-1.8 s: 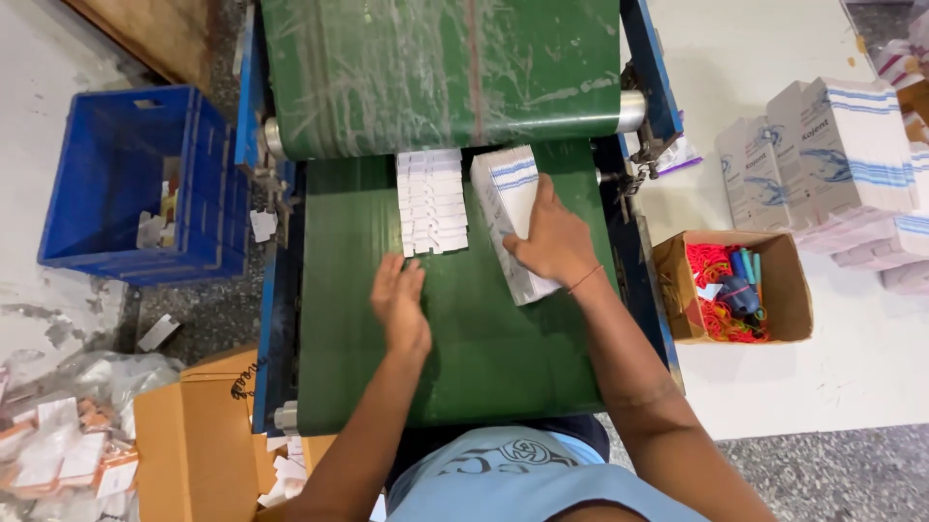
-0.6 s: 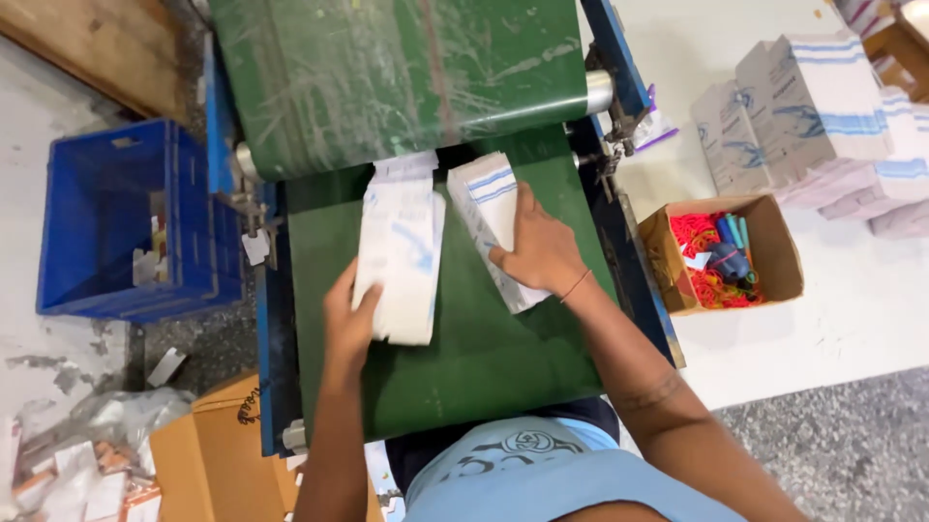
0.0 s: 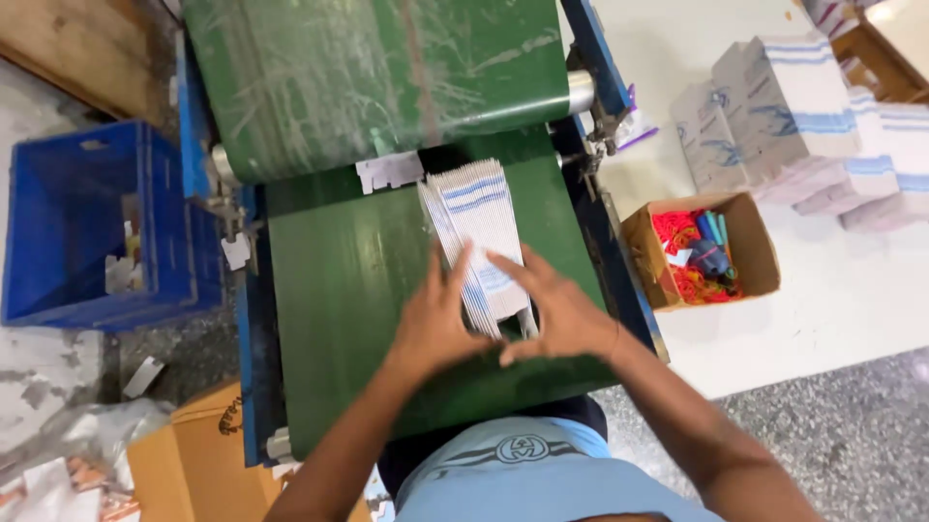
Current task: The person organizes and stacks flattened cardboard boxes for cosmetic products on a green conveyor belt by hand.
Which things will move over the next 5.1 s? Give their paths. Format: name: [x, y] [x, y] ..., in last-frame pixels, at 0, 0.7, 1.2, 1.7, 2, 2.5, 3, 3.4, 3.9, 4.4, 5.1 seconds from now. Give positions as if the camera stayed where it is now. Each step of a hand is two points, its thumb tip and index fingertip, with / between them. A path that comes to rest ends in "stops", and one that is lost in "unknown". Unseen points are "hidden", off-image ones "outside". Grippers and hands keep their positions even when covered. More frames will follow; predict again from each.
stack of flattened white and blue Kojent cartons: [488, 244] [489, 209] [496, 217] [496, 219] [498, 222] [501, 226] [484, 229] [472, 211] [471, 223] [479, 224] [488, 225]
small batch of flattened white cartons: [389, 171] [389, 171] [389, 171] [386, 150] [401, 146] [356, 246] [463, 226] hidden hidden hidden hidden
left hand: [497, 333]/[461, 231] [512, 305]/[457, 193] [399, 193]/[404, 190] [391, 149]/[391, 152] [399, 141]/[399, 150] [365, 289]/[327, 242] [500, 314]/[445, 216] [488, 298]/[446, 194] [494, 232]/[432, 152] [493, 234]/[431, 154] [488, 239]/[443, 158]
right hand: [502, 344]/[498, 237] [473, 254]/[511, 151] [490, 241]/[537, 169] [493, 244]/[540, 174] [497, 243]/[540, 179] [492, 250]/[543, 176] [502, 320]/[501, 215] [495, 296]/[490, 201] [499, 246]/[494, 212] [509, 247]/[506, 213] [515, 249]/[510, 225]

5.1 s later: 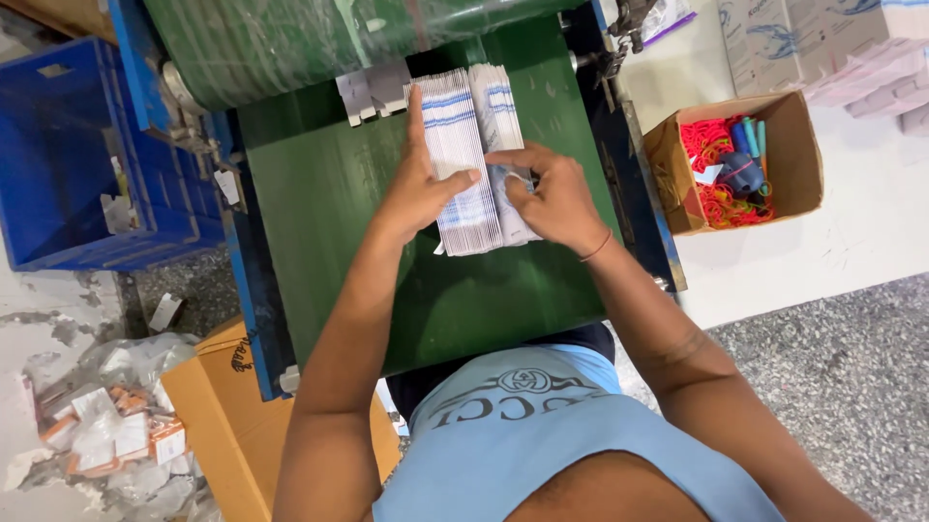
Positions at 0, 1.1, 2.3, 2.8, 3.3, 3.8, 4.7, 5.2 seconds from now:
stack of flattened white and blue Kojent cartons: [470, 160] [472, 171] [478, 181] [477, 183] [474, 114] [474, 124] [482, 131] [483, 137]
left hand: [475, 175]/[411, 87] [466, 191]/[413, 100] [463, 222]/[432, 124] [463, 224]/[443, 128] [456, 136]/[437, 56] [455, 155]/[436, 71] [456, 169]/[439, 81] [462, 174]/[442, 90]
right hand: [502, 184]/[494, 157] [497, 203]/[496, 171] [489, 220]/[485, 191] [486, 230]/[488, 190] [464, 147]/[472, 112] [461, 170]/[475, 127] [463, 187]/[476, 146] [467, 188]/[478, 153]

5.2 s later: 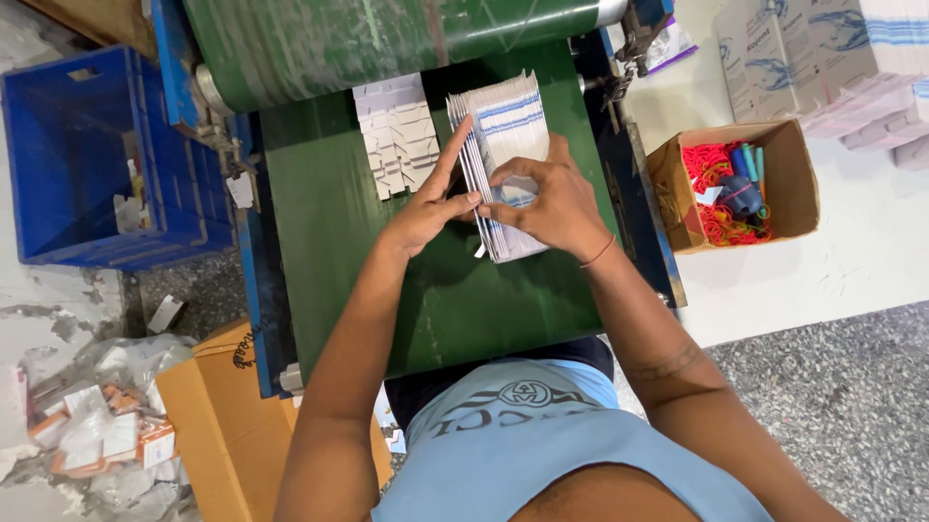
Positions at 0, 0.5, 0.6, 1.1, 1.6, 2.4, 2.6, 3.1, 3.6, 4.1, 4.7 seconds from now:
stack of flattened white and blue Kojent cartons: [502, 168] [504, 174] [509, 175] [496, 182] [501, 185] [510, 144] [507, 142] [510, 144] [526, 259] [617, 312] [778, 357]
small batch of flattened white cartons: [396, 135] [396, 135] [396, 135] [399, 134] [277, 236] [485, 143] hidden hidden hidden hidden hidden
left hand: [479, 201]/[467, 122] [491, 199]/[476, 136] [486, 197]/[478, 144] [376, 147]/[381, 154] [288, 290]/[270, 285] [513, 241]/[475, 133] [521, 249]/[476, 130] [530, 238]/[477, 151] [526, 264]/[524, 242] [604, 226]/[607, 211] [700, 227]/[695, 226]
right hand: [485, 214]/[497, 183] [475, 227]/[505, 142] [484, 223]/[504, 140] [487, 227]/[503, 146] [495, 236]/[512, 154] [514, 239]/[513, 153] [511, 227]/[522, 122] [513, 179]/[547, 78] [544, 284]/[541, 230] [649, 361]/[610, 301] [782, 405]/[752, 347]

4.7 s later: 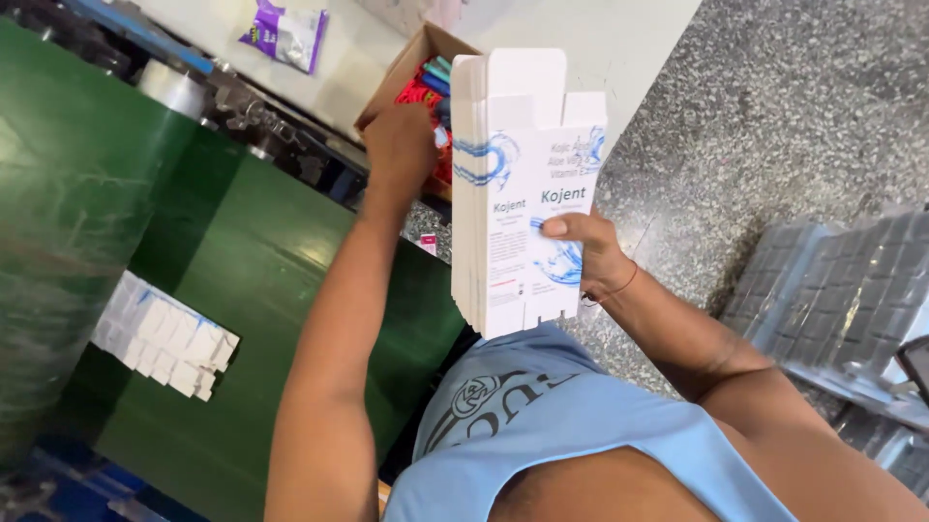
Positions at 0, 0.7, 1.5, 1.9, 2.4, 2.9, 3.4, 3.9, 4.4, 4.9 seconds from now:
stack of flattened white and blue Kojent cartons: [525, 191] [500, 157] [463, 150] [460, 194] [460, 188] [458, 190] [455, 216] [453, 231] [449, 257] [448, 186]
red rubber band: hidden [419, 120] [383, 170] hidden hidden hidden hidden hidden [359, 195] [414, 143]
left hand: [423, 128]/[422, 131] [418, 122]/[416, 106] [416, 173]/[398, 148] [392, 195]/[396, 182] [425, 209]/[430, 197] [416, 221]/[420, 211] [410, 215]/[424, 198] [349, 229]/[352, 231] [373, 235]/[392, 175] [423, 274]/[395, 229]
right hand: [554, 228]/[512, 197] [521, 188]/[483, 155] [494, 178]/[446, 150] [510, 218]/[444, 158] [508, 216]/[447, 162] [501, 216]/[443, 178] [500, 233]/[442, 185] [512, 247]/[451, 198] [494, 268]/[451, 197] [478, 205]/[443, 184]

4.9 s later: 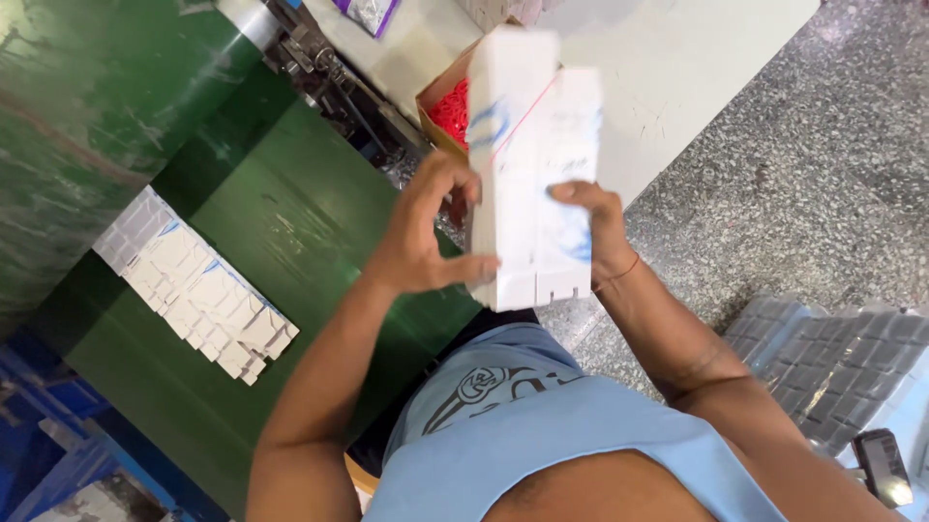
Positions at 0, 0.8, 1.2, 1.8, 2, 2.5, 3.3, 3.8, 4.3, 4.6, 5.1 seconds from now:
stack of flattened white and blue Kojent cartons: [534, 171] [561, 140] [553, 149] [556, 129] [564, 113] outside outside outside outside stops
red rubber band: [523, 119] [555, 160] [555, 164] [559, 153] [573, 128] hidden hidden hidden hidden hidden hidden
left hand: [494, 250]/[476, 199] [507, 263]/[487, 273] [508, 298]/[499, 279] [544, 239]/[518, 171] [559, 227]/[523, 152] [554, 247]/[549, 232] [553, 263]/[545, 256] [558, 269]/[552, 263] [496, 80]/[490, 73] outside outside
right hand: [556, 198]/[519, 171] [583, 162]/[547, 130] [573, 178]/[545, 140] [572, 209]/[573, 137] [572, 230]/[579, 156] outside outside outside outside outside outside

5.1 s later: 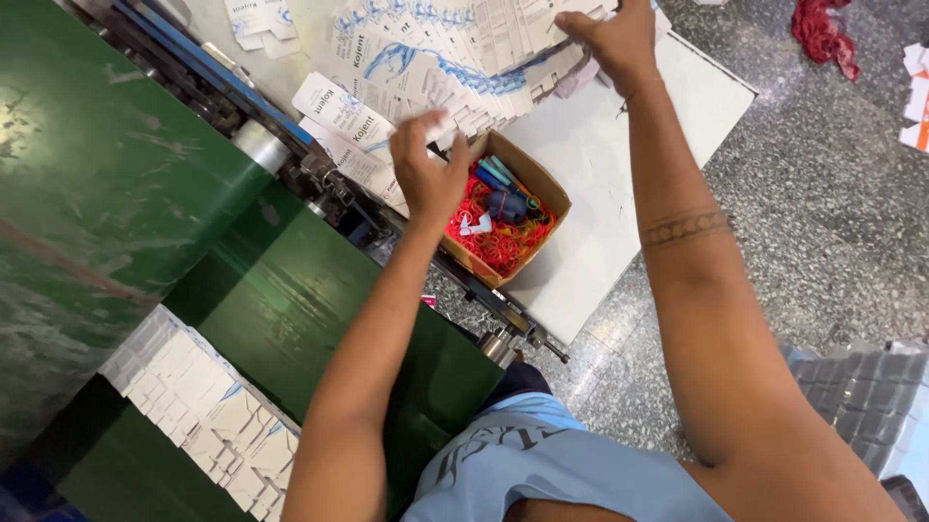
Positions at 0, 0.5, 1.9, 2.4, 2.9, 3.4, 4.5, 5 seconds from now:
stack of flattened white and blue Kojent cartons: [534, 26] [536, 34] [454, 81] [388, 168] [286, 370] [298, 308] [312, 295] [317, 296]
pile of flattened blue-striped Kojent cartons: [428, 65] [444, 60] [430, 83] [341, 182] [244, 342] [247, 349] [258, 346] [266, 348]
red rubber band: hidden hidden hidden [383, 169] [300, 370] hidden hidden hidden
left hand: [459, 132]/[439, 107] [498, 129]/[440, 43] [400, 55]/[419, 29] [360, 195]/[380, 156] [293, 424]/[313, 380] [315, 314]/[199, 296] [269, 315]/[200, 292] [300, 324]/[198, 292]
right hand: [561, 18]/outside [524, 50]/[560, 20] [452, 136]/[459, 46] [410, 281]/[410, 167] [376, 467]/[329, 383] [357, 348]/[330, 301] [310, 323]/[284, 270] [299, 301]/[289, 283]

